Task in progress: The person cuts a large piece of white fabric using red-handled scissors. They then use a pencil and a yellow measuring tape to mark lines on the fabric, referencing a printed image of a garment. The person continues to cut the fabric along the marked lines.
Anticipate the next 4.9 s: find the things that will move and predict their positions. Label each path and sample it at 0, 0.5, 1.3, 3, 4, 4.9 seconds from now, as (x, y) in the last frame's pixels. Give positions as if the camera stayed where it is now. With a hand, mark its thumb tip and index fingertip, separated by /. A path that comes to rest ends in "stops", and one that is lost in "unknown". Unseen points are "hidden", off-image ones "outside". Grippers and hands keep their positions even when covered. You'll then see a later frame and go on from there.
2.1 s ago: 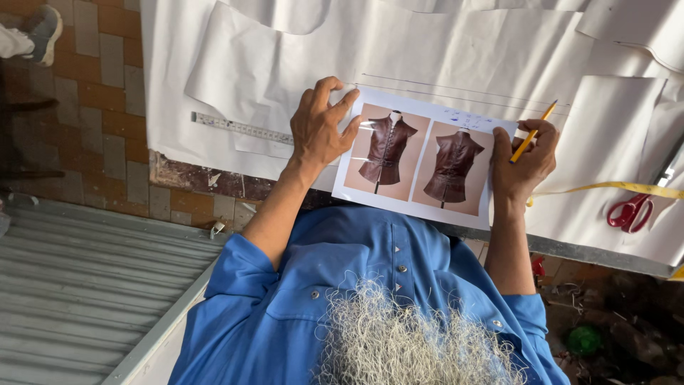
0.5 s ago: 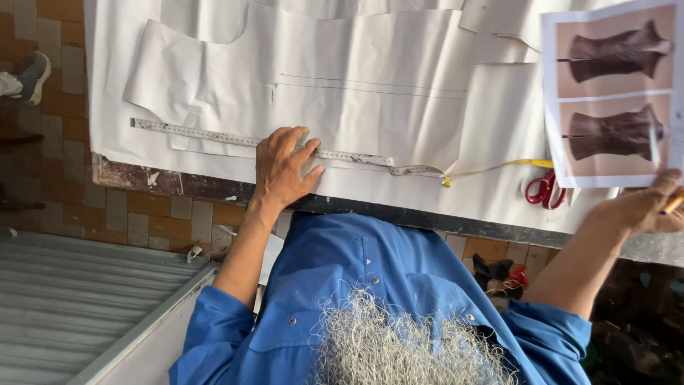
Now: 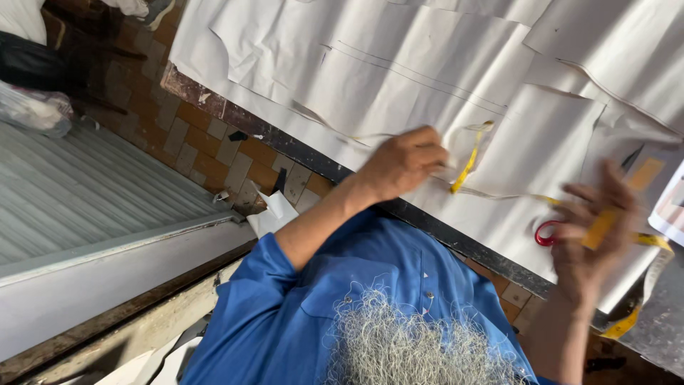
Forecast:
yellow pencil: (620, 205) (637, 192) (659, 175) stops
yellow and white measuring tape: (470, 171) (615, 175) (635, 205) stops
red-handled scissors: (549, 231) (549, 231) (544, 204) (455, 229) (470, 244) (516, 190)
white marked pattern piece: (369, 70) (324, 70) (315, 72) hidden (340, 60) (436, 58)
left hand: (443, 171)/(441, 165) (377, 86)/(354, 54) (428, 179)/(442, 137) unknown
right hand: (553, 239)/(611, 183) outside (513, 230)/(534, 239) (468, 252)/(470, 272) (462, 263)/(465, 278) outside

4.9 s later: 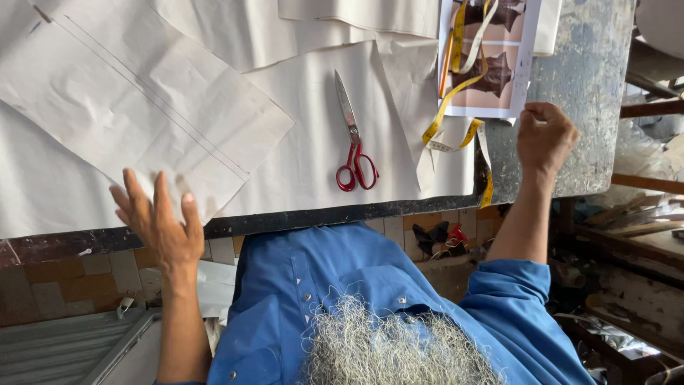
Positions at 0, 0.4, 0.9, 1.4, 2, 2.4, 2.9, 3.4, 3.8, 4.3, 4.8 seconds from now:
yellow and white measuring tape: (449, 98) (449, 98) (449, 98) (449, 98) (446, 109) (417, 144) (330, 138) (306, 111) (268, 28) outside (233, 10)
white marked pattern piece: (134, 91) (165, 100) (165, 100) (165, 100) (134, 110) (170, 105) stops
left hand: (188, 196)/(166, 173) (203, 232)/(194, 220) (199, 229)/(194, 221) (193, 240)/(190, 233) (203, 222)/(201, 215) (368, 233)/(373, 195) (195, 250)/(198, 245) (173, 238)/(177, 240) (91, 153)/(99, 158) (96, 136)/(82, 138) (148, 115)/(76, 79)
right hand: (535, 111)/(531, 108) (515, 173)/(520, 167) (482, 199)/(502, 188) (503, 189)/(517, 185) (499, 187)/(498, 188) (386, 181)/(397, 178) (298, 161)/(304, 154) (249, 148)/(257, 142) (203, 69)/(204, 62) (173, 32)/(173, 26) (138, 50)/(136, 42)

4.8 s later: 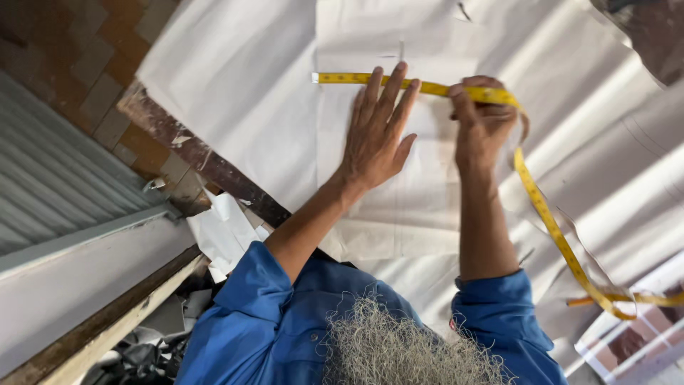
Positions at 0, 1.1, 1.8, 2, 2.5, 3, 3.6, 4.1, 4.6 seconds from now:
yellow and white measuring tape: (508, 102) (466, 227) (426, 67) (410, 62) (398, 69) (404, 67) (404, 67) (401, 71) (494, 185)
left hand: (411, 132)/(414, 79) (413, 254)/(427, 232) (380, 66)/(373, 66) (330, 57)/(325, 36) (384, 103)/(362, 67) (386, 106)/(357, 67) (382, 101)/(356, 65) (380, 103)/(357, 66) (375, 119)/(375, 81)
right hand: (455, 89)/(462, 85) (497, 242)/(487, 235) (434, 63)/(438, 70) (424, 53)/(431, 61) (411, 59)/(421, 66) (418, 58)/(432, 61) (416, 60)/(431, 62) (414, 64)/(428, 63) (426, 192)/(434, 193)

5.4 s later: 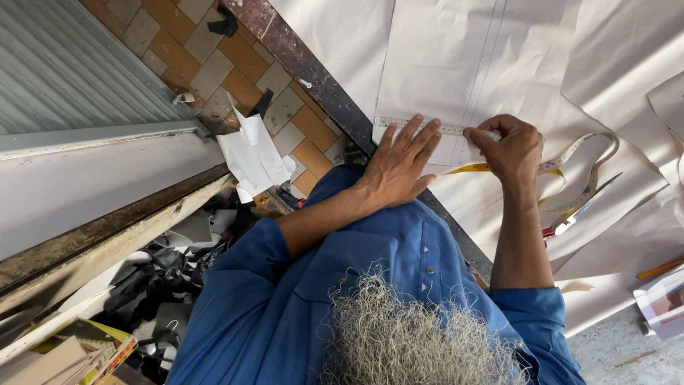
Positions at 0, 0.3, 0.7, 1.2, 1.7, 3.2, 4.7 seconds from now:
yellow and white measuring tape: (556, 166) (555, 160) (546, 153) (530, 137) (546, 110) (599, 156) (599, 156)
red-handled scissors: (562, 221) (562, 221) (562, 221) (562, 221) (562, 221) (577, 313) (428, 191)
white marked pattern piece: (479, 53) (479, 53) (479, 53) (479, 53) (414, 24) (506, 7) (461, 81)
left hand: (430, 180)/(435, 134) (427, 174)/(428, 129) (429, 168)/(425, 125) (428, 151)/(428, 109) (340, 110)/(313, 78) (520, 161)/(527, 148) (421, 89)/(419, 49)
right hand: (468, 131)/(479, 133) (465, 129)/(476, 133) (461, 125)/(473, 127) (452, 110)/(464, 112) (631, 106)/(640, 103) (499, 303)/(505, 306) (416, 216)/(413, 234)

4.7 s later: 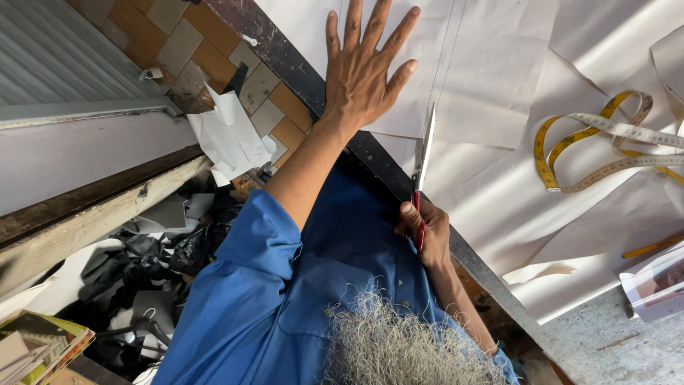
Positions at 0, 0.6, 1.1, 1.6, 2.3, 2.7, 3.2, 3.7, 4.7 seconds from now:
red-handled scissors: (419, 180) (419, 177) (415, 173) (416, 171) (416, 173) (420, 160) (426, 144) (433, 115) (464, 36)
white marked pattern piece: (460, 53) (448, 58) (447, 56) (445, 59) (444, 58) (447, 59) (449, 42) (455, 20) outside
left hand: (414, 62)/(414, 14) (337, 10)/outside (394, 29)/outside (407, 53)/outside (407, 56)/outside (412, 66)/outside (413, 74)/(409, 11) (413, 77)/(411, 11) outside
right hand: (405, 203)/(402, 219) (407, 202)/(404, 216) (404, 199)/(403, 216) (401, 196)/(403, 214) (401, 198)/(405, 219) (404, 184)/(405, 209) (409, 164)/(410, 191) (420, 137)/(413, 168) (441, 85)/(443, 132)

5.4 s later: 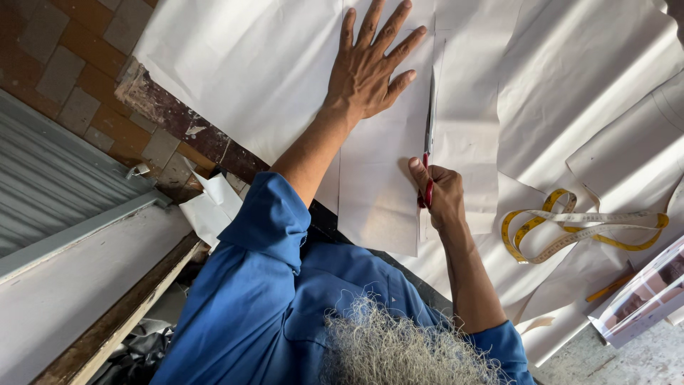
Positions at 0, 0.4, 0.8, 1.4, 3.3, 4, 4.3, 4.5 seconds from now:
red-handled scissors: (427, 144) (429, 125) (429, 114) (509, 211) outside (622, 365) (593, 348) (529, 294)
white marked pattern piece: (422, 102) (423, 101) (422, 99) (409, 97) (611, 300) (651, 291) (641, 267) (641, 267)
white marked pattern piece: (631, 155) (631, 155) (631, 155) (631, 155) (617, 163) (607, 154) (538, 66) outside
left hand: (415, 71)/(422, 29) (416, 72)/(421, 28) (415, 71)/(420, 26) (369, 15)/outside (638, 153)/(613, 139) (601, 84)/(574, 72) outside outside
right hand: (414, 156)/(426, 191) (417, 135)/(427, 171) (413, 128)/(427, 162) (463, 229)/(502, 236) (599, 374)/(604, 382) (582, 362)/outside (557, 349)/(575, 369) (504, 323)/(510, 321)

